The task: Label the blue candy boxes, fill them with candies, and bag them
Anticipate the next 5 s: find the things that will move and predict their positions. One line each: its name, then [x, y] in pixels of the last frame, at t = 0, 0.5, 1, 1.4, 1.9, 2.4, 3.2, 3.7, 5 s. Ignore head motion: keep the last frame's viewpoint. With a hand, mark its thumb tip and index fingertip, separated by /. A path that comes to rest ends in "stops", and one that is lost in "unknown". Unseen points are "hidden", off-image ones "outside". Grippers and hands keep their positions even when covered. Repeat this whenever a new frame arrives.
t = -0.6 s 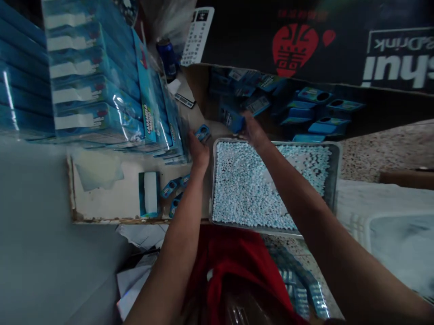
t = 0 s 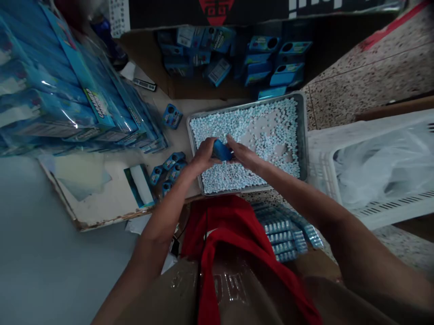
small blue candy box: [222, 151] [230, 157] [226, 173] [211, 151] [238, 137] [227, 145] [231, 151] [238, 151] [217, 158]
left hand: [222, 163]/[218, 143] [225, 149]/[220, 145] [225, 179]/[225, 161] [214, 150]/[204, 148] [236, 139]/[228, 138] [229, 149]/[227, 140] [230, 158]/[229, 149] [232, 157]/[233, 151] [219, 161]/[213, 155]
right hand: [223, 136]/[221, 150] [234, 151]/[232, 146] [233, 154]/[234, 153] [224, 132]/[220, 126] [253, 130]/[246, 133] [267, 120]/[264, 127] [278, 118]/[264, 130] [283, 120]/[263, 130] [242, 126]/[242, 129]

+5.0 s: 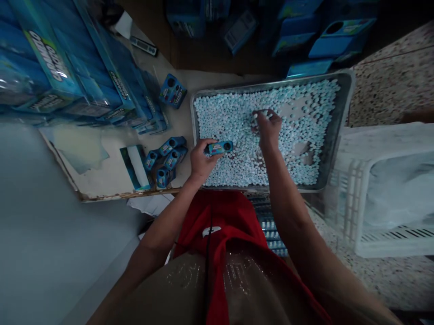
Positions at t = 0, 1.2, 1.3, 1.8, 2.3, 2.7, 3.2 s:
small blue candy box: [220, 148] [218, 144] [214, 143] [212, 146] [227, 147] [221, 155] [197, 190]
left hand: [222, 152]/[215, 144] [220, 150]/[215, 141] [217, 150]/[211, 141] [217, 153]/[208, 144] [229, 155]/[224, 146] [225, 163]/[219, 152] [133, 178]/[125, 179]
right hand: [256, 113]/[257, 116] [250, 149]/[255, 144] [238, 150]/[245, 140] [257, 118]/[255, 131] unknown

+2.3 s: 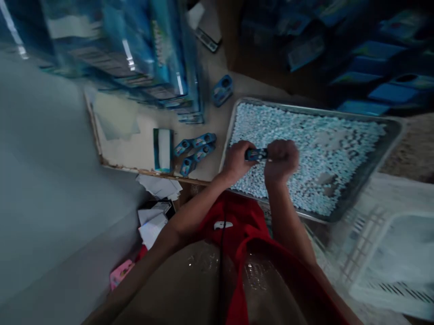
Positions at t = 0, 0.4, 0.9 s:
small blue candy box: [256, 154] [249, 160] [216, 186]
left hand: [255, 162]/[253, 153] [250, 168]/[248, 156] [157, 157]/[150, 156]

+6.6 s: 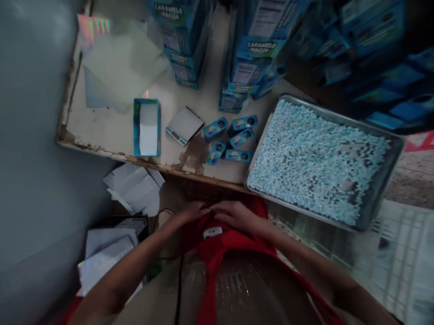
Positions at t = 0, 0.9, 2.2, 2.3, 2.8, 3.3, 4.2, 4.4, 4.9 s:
small blue candy box: [238, 155] [238, 155] [238, 159] [238, 159] [238, 160] [238, 159] [168, 131] stops
left hand: [213, 212]/[208, 214] [204, 161]/[194, 149] [174, 144]/[170, 131] [175, 144]/[170, 131] [193, 142]/[176, 114] [192, 143]/[166, 128] [157, 146]/[155, 134] stops
right hand: [214, 215]/[205, 212] [244, 117]/[245, 117] [239, 162]/[242, 148] [239, 162]/[242, 148] [239, 164]/[241, 149] [237, 161]/[239, 148] [171, 130]/[174, 118] stops

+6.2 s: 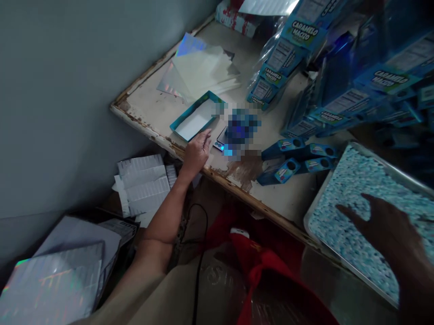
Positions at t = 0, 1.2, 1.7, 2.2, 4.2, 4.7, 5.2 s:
left hand: [209, 140]/[213, 131] [218, 123]/[215, 112] [213, 135]/[213, 123] [219, 135]/[214, 125] [218, 121]/[215, 112] [239, 127]/[242, 101] [232, 131]/[232, 107]

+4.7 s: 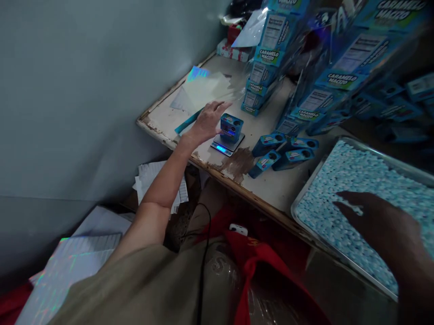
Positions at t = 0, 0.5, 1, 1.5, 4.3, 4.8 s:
small blue candy box: [231, 127] [231, 127] [229, 127] [192, 88] [170, 111] [170, 111]
small blue candy box: [269, 143] [269, 143] [269, 142] [269, 142] [229, 127] [288, 116]
left hand: [230, 129]/[230, 108] [225, 132]/[224, 114] [229, 134]/[232, 109] [192, 101]/[190, 78] [232, 134]/[230, 112] [277, 115]/[292, 107]
right hand: [334, 204]/[331, 202] [340, 190]/[347, 204] [233, 117]/[238, 115] [269, 140]/[259, 132] [353, 208]/[344, 205] [320, 127]/[312, 128]

